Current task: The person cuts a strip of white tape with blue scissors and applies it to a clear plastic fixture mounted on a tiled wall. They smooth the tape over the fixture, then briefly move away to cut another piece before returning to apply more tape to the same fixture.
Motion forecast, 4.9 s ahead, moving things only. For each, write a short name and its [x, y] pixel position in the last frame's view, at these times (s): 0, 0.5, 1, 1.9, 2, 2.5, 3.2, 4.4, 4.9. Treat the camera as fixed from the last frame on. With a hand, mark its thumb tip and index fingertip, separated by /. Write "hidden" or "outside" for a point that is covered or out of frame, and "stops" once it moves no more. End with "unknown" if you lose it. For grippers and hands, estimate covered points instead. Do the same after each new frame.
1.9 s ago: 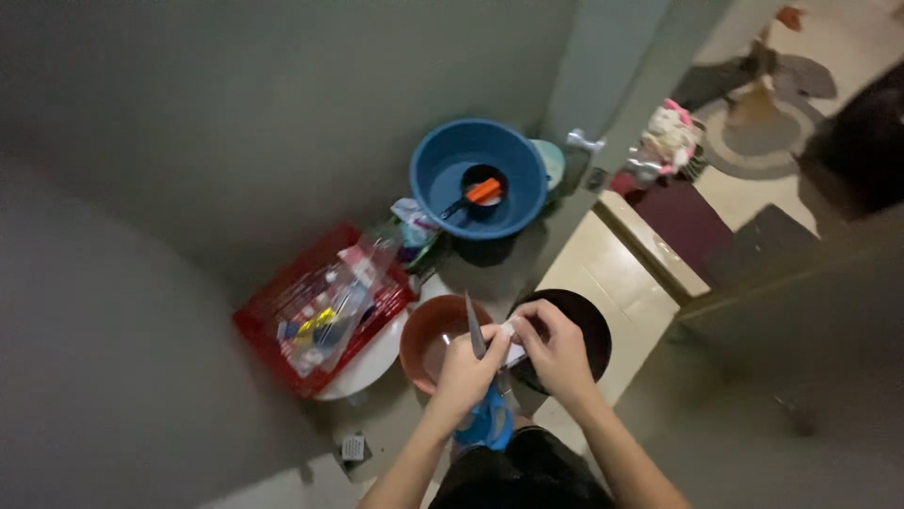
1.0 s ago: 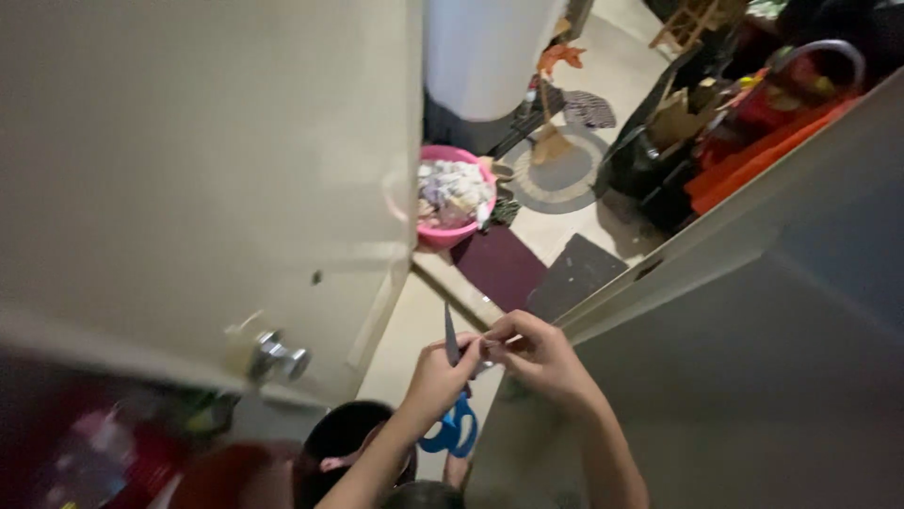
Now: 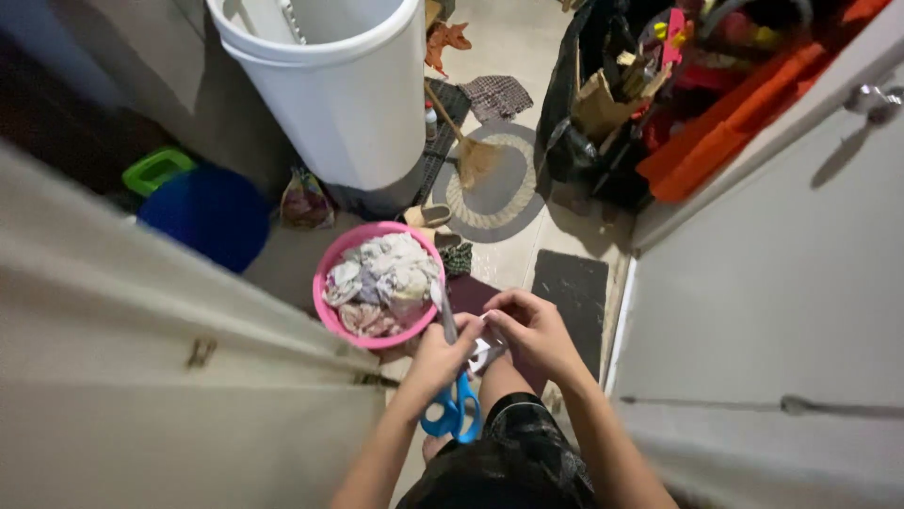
blue-handled scissors: [452, 376] [535, 171] [539, 54] [453, 11] [450, 23] [408, 119] [302, 195] [387, 86] [440, 58]
roll of white tape: [483, 349] [556, 149] [557, 38] outside [434, 11] [379, 113] [270, 201] [349, 80] [400, 43]
small folded scrap of white tape: hidden [567, 134] [574, 22] outside outside [375, 97] [185, 171] hidden hidden
left hand: [480, 321]/[488, 332] [555, 131]/[564, 147] [553, 20]/[561, 38] outside [414, 11]/[424, 15] [363, 113]/[365, 115] [249, 200]/[262, 201] [362, 83]/[334, 91] [421, 60]/[396, 58]
right hand: [492, 314]/[488, 310] [574, 124]/[576, 119] [581, 22]/[581, 22] outside outside [376, 91]/[373, 91] [187, 165]/[172, 157] [362, 80]/[341, 80] [436, 55]/[428, 43]

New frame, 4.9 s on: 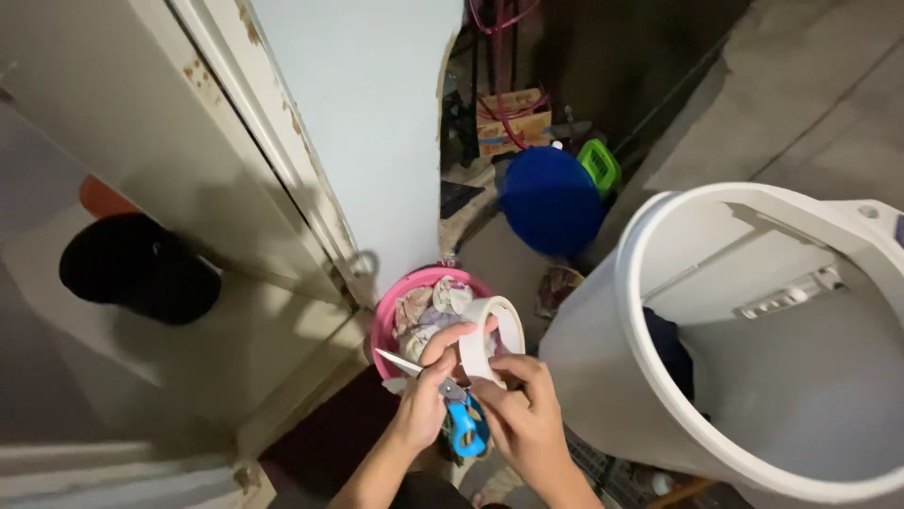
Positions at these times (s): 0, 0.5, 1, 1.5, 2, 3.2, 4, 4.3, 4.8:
blue-handled scissors: [452, 396] [426, 455] outside outside [228, 497] [404, 425] [421, 420] stops
roll of white tape: [492, 339] [528, 440] [420, 458] [294, 469] [203, 442] [314, 455] [333, 456] [340, 460] [351, 449]
left hand: [444, 357]/[472, 328] [521, 471]/[539, 415] [408, 444]/[433, 438] [249, 459]/[290, 441] [163, 458]/[207, 413] [316, 468]/[318, 400] [332, 470]/[338, 408] [336, 471]/[342, 411] [347, 467]/[360, 402]
right hand: [474, 399]/[473, 380] [524, 484]/[563, 468] [435, 451]/[446, 435] [298, 454]/[311, 419] outside/[234, 475] [426, 457]/[416, 405] [457, 441]/[432, 403] [466, 432]/[438, 398] [442, 446]/[431, 400]

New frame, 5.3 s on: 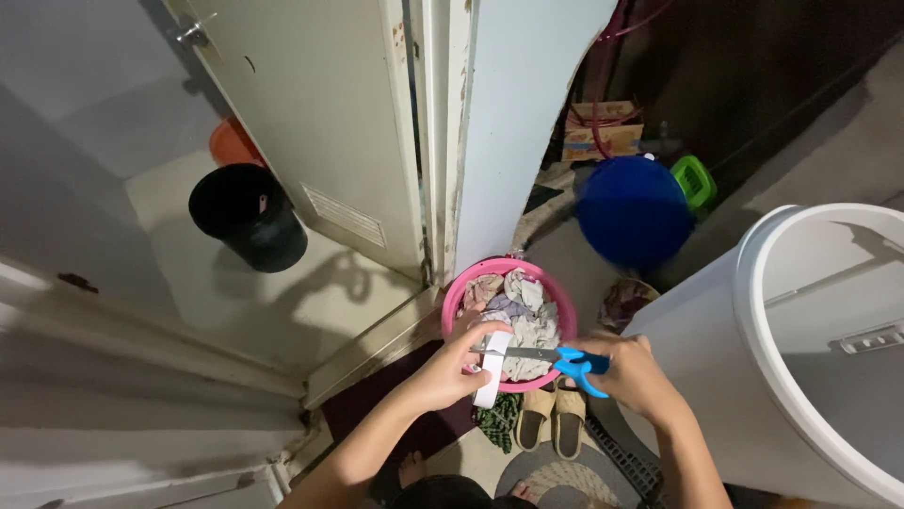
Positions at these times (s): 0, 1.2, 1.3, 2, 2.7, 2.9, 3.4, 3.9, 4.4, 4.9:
blue-handled scissors: [551, 356] [500, 357] [473, 352] [376, 274] [264, 114] [224, 85] outside outside outside outside
roll of white tape: [492, 368] [439, 372] [413, 368] [328, 278] [210, 112] [158, 75] outside outside outside outside
left hand: [485, 379]/[508, 331] [443, 360]/[453, 345] [418, 356]/[423, 343] [332, 275]/[317, 264] [216, 105]/[204, 107] [150, 69]/[146, 66] outside outside outside outside
right hand: [577, 379]/[564, 343] [513, 377]/[508, 353] [487, 372]/[481, 345] [394, 292]/[388, 265] [287, 123]/[280, 103] [244, 92]/[235, 71] outside outside outside outside

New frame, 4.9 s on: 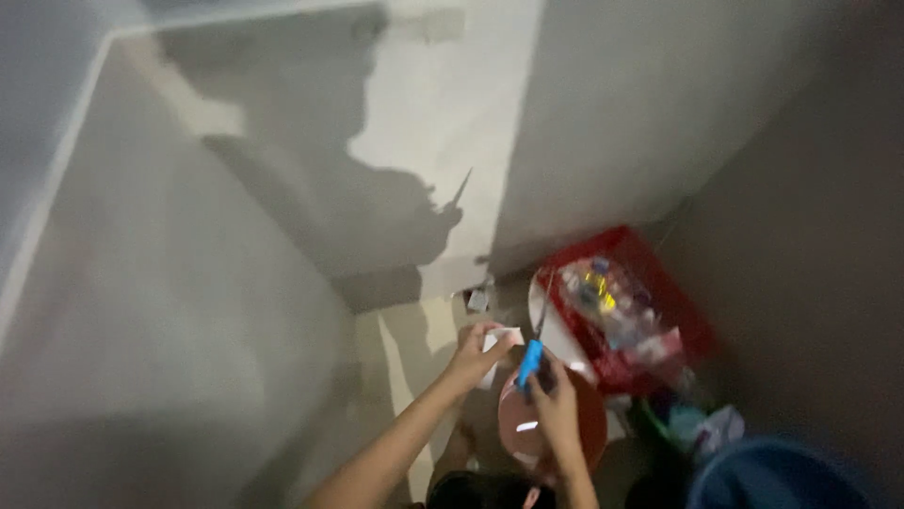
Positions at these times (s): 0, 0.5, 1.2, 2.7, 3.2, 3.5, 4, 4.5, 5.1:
blue-handled scissors: [537, 339] [550, 345] [486, 284] [492, 336] stops
roll of white tape: [490, 355] [512, 365] [442, 307] [359, 427] outside outside outside outside outside
cut strip of white tape: hidden hidden hidden [410, 447] outside outside outside outside outside
left hand: [510, 338]/[496, 329] [540, 353]/[529, 349] [465, 299]/[446, 301] [419, 437]/[369, 383] outside outside outside outside outside
right hand: [528, 376]/[541, 348] [548, 370]/[557, 350] [476, 301]/[493, 288] [443, 501]/[434, 472] outside outside outside outside/[297, 494] outside

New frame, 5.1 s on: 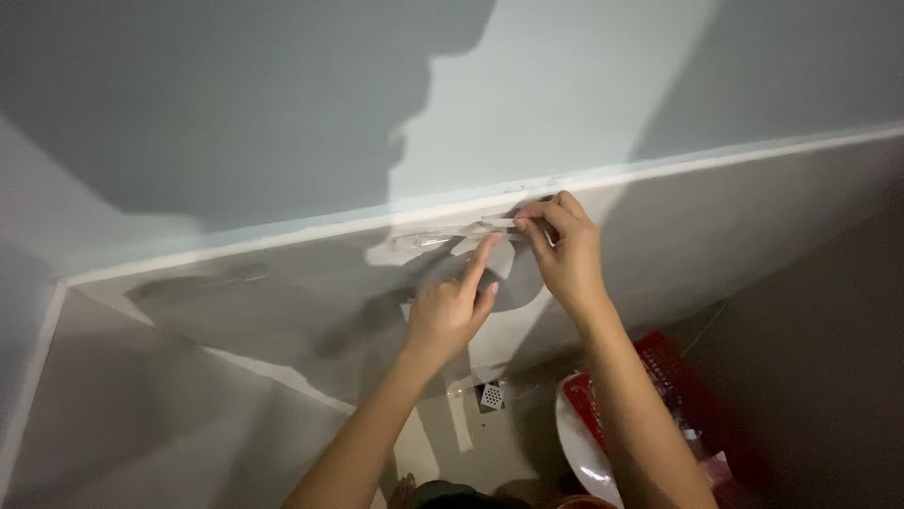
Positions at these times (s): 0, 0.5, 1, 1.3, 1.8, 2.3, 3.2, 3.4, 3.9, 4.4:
cut strip of white tape: [500, 222] [498, 223] [482, 221] [472, 227] [472, 230] [468, 229] [465, 232] [464, 232] [467, 232] [473, 234]
left hand: [495, 286]/[489, 232] [489, 290]/[487, 233] [486, 291]/[488, 232] [486, 295]/[487, 238] [479, 294]/[489, 236] [480, 295]/[489, 238] [477, 299]/[481, 235] stops
right hand: [516, 219]/[519, 214] [517, 220]/[519, 217] [503, 221]/[505, 214] [491, 220]/[493, 214] [492, 219]/[493, 218] [491, 219]/[490, 216] [485, 220]/[489, 222] [482, 220]/[487, 223] [482, 221]/[487, 228] [489, 219]/[498, 231]

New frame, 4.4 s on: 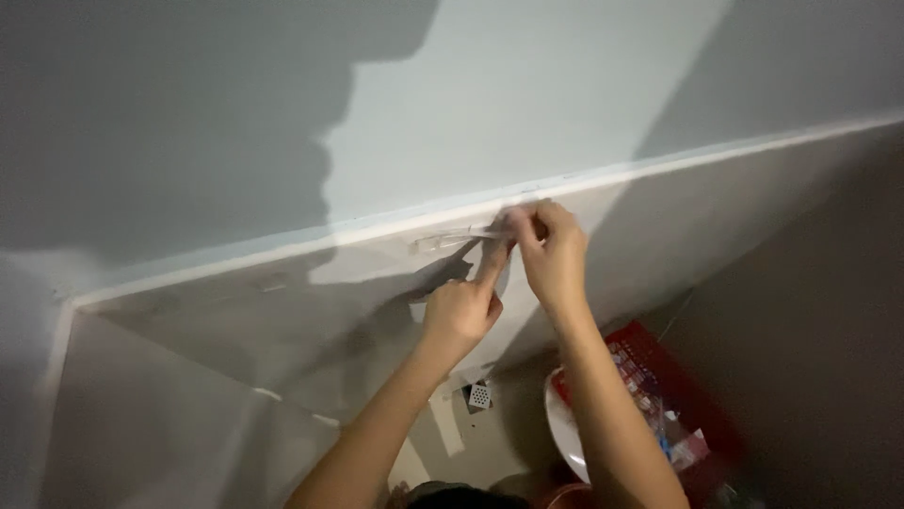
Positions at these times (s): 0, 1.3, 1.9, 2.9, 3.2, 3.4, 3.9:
roll of white tape: [420, 311] [420, 314] [419, 312] [417, 315] [420, 314] [419, 314] [473, 312]
cut strip of white tape: [486, 233] [497, 238] [510, 237] [522, 232] [481, 232] [483, 229] [656, 273]
left hand: [491, 301]/[500, 236] [496, 304]/[500, 240] [484, 299]/[504, 244] [484, 305]/[494, 246] [488, 305]/[495, 253] [488, 307]/[495, 252] [568, 301]/[558, 238]
right hand: [507, 218]/[515, 229] [565, 204]/[552, 207] [531, 230]/[535, 217] [537, 236]/[539, 232] [494, 240]/[502, 240] [493, 237]/[498, 234] [666, 287]/[659, 284]

